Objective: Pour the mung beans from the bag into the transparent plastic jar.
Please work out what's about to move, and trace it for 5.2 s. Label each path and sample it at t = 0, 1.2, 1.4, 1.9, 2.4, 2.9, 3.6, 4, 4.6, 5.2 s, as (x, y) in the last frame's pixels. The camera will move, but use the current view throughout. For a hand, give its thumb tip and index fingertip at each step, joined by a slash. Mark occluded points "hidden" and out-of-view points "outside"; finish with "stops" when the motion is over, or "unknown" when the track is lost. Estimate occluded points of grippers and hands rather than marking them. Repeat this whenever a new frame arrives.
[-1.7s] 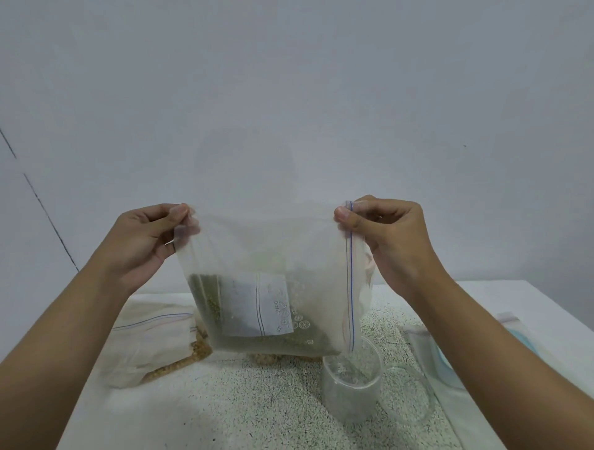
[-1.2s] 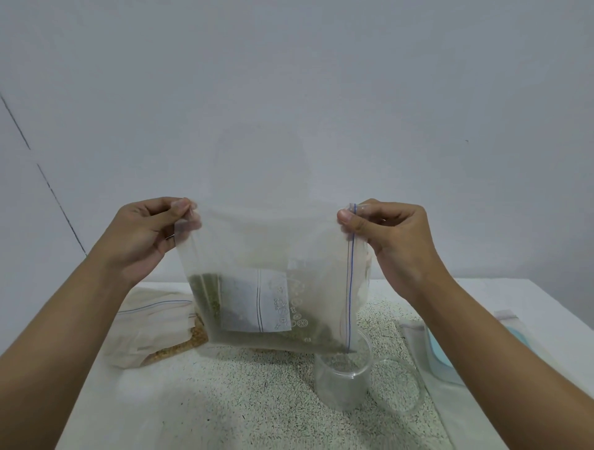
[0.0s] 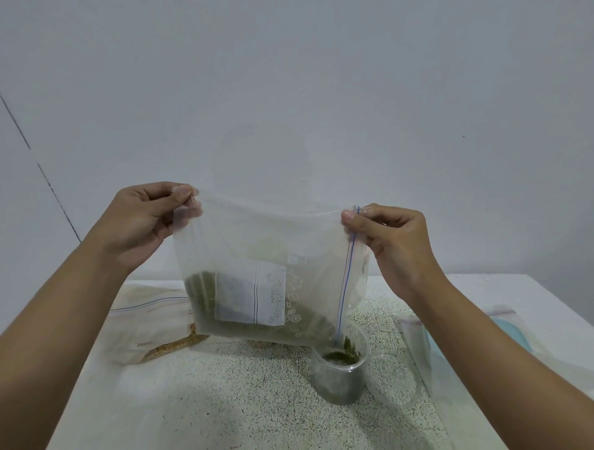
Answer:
zip bag of mung beans: (269, 276) (271, 277) (273, 276) (273, 276) (274, 275) (275, 274) (274, 271) (269, 270) (261, 267) (258, 266)
left hand: (187, 189)/(197, 194) (188, 189)/(198, 193) (192, 187)/(201, 193) (193, 185)/(204, 191) (196, 185)/(206, 189) (198, 183)/(208, 188) (198, 182)/(208, 186) (192, 178)/(201, 183) (183, 174)/(192, 178) (179, 171)/(189, 177)
right hand: (345, 219)/(351, 223) (348, 219)/(354, 225) (351, 217)/(355, 224) (353, 216)/(356, 223) (355, 215)/(360, 223) (355, 213)/(360, 222) (355, 212)/(359, 220) (350, 213)/(354, 219) (340, 210)/(346, 218) (337, 209)/(341, 215)

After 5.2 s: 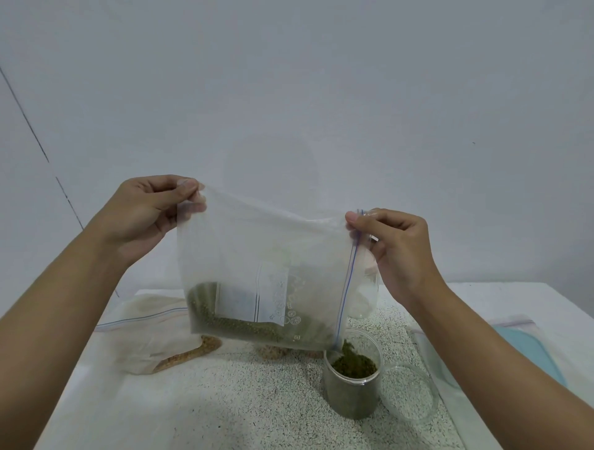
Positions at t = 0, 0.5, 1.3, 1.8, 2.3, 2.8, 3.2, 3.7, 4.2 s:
zip bag of mung beans: (271, 276) (270, 273) (284, 273) (285, 274) (276, 278) (274, 276) (274, 272) (282, 270) (292, 276)
left hand: (194, 184)/(204, 190) (196, 181)/(205, 185) (214, 182)/(221, 187) (216, 179)/(224, 184) (206, 179)/(214, 185) (203, 177)/(211, 182) (206, 175)/(214, 179) (216, 173)/(223, 178) (223, 181)/(231, 185)
right hand: (350, 220)/(353, 226) (349, 216)/(351, 221) (363, 217)/(368, 225) (368, 221)/(373, 227) (362, 225)/(364, 233) (356, 222)/(360, 230) (352, 219)/(357, 227) (362, 219)/(365, 227) (374, 222)/(379, 229)

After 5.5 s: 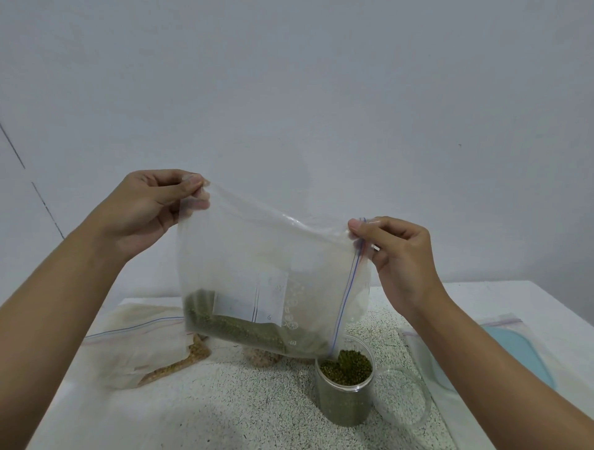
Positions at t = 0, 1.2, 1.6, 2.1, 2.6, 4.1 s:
left hand: (200, 180)/(207, 183) (200, 171)/(210, 175) (211, 175)/(218, 180) (196, 179)/(208, 181) (191, 176)/(202, 179) (173, 196)/(183, 197)
right hand: (353, 229)/(354, 234) (347, 218)/(350, 226) (359, 219)/(361, 223) (358, 230)/(358, 235) (345, 225)/(347, 231) (333, 215)/(338, 221)

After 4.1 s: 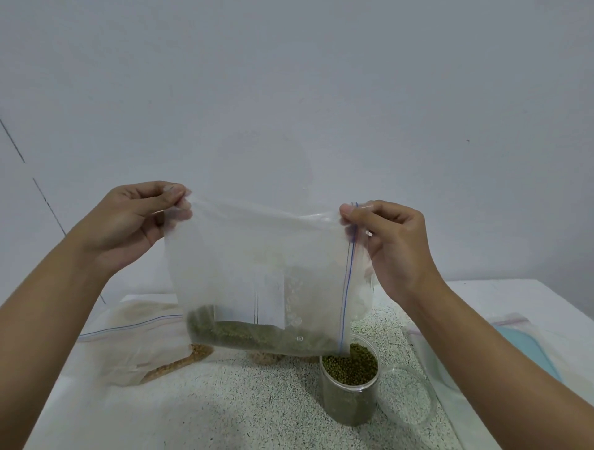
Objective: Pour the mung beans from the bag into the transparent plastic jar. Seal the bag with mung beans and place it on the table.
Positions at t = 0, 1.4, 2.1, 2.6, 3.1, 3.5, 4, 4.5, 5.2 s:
zip bag of mung beans: (267, 283) (246, 330) (255, 327) (261, 330) (247, 317) (237, 330) (220, 346) (204, 360) (198, 349)
left hand: (176, 194)/(187, 195) (212, 278)/(218, 269) (262, 278)/(257, 284) (247, 275)/(247, 282) (208, 258)/(217, 266) (194, 277)/(205, 285) (167, 277)/(176, 291) (133, 310)/(143, 318) (118, 300)/(134, 310)
right hand: (343, 214)/(349, 221) (254, 245)/(264, 253) (291, 278)/(289, 274) (320, 342)/(327, 349) (327, 301)/(324, 312) (314, 289)/(317, 301) (275, 301)/(281, 312) (259, 314)/(261, 308) (255, 286)/(262, 293)

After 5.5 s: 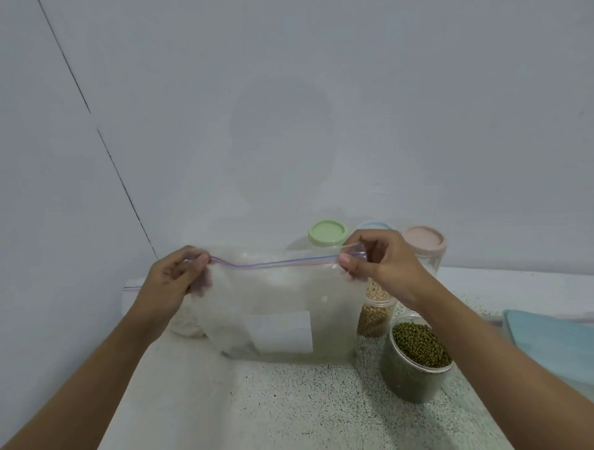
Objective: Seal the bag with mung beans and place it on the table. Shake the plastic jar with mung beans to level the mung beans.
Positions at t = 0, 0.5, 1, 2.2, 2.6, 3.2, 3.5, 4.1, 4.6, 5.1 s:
zip bag of mung beans: (278, 309) (243, 327) (199, 352) (198, 359) (203, 375) (209, 381) (205, 383) (219, 379) stops
left hand: (206, 253)/(212, 265) (160, 267)/(174, 269) (118, 307)/(120, 326) (181, 313)/(168, 323) (150, 347)/(151, 352) (155, 358)/(134, 349) (162, 345)/(143, 352) (297, 292)/(292, 296) (385, 316)/(391, 307) (404, 335)/(403, 315)
right hand: (340, 258)/(343, 259) (316, 269)/(314, 269) (267, 296)/(269, 302) (226, 309)/(247, 314) (266, 334)/(263, 339) (268, 343)/(264, 329) (270, 335)/(265, 337) (312, 280)/(311, 283) (455, 302)/(447, 298) (460, 392)/(436, 349)

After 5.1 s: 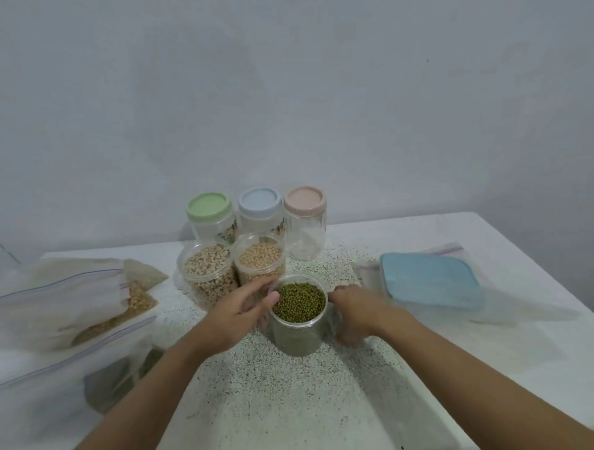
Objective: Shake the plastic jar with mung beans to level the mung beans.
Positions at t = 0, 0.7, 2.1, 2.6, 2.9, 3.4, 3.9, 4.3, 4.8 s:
clear round jar lid: (353, 327) (357, 324) (293, 299) stops
left hand: (275, 297)/(282, 277) (306, 341)/(283, 284) (306, 345)/(284, 287) stops
right hand: (340, 335)/(324, 302) (342, 318)/(336, 302) (285, 328)/(261, 288) (267, 306)/(291, 275) (285, 315)/(274, 281) (281, 295)/(303, 272) (281, 300)/(301, 274) (290, 330)/(268, 282) (280, 331)/(255, 296)

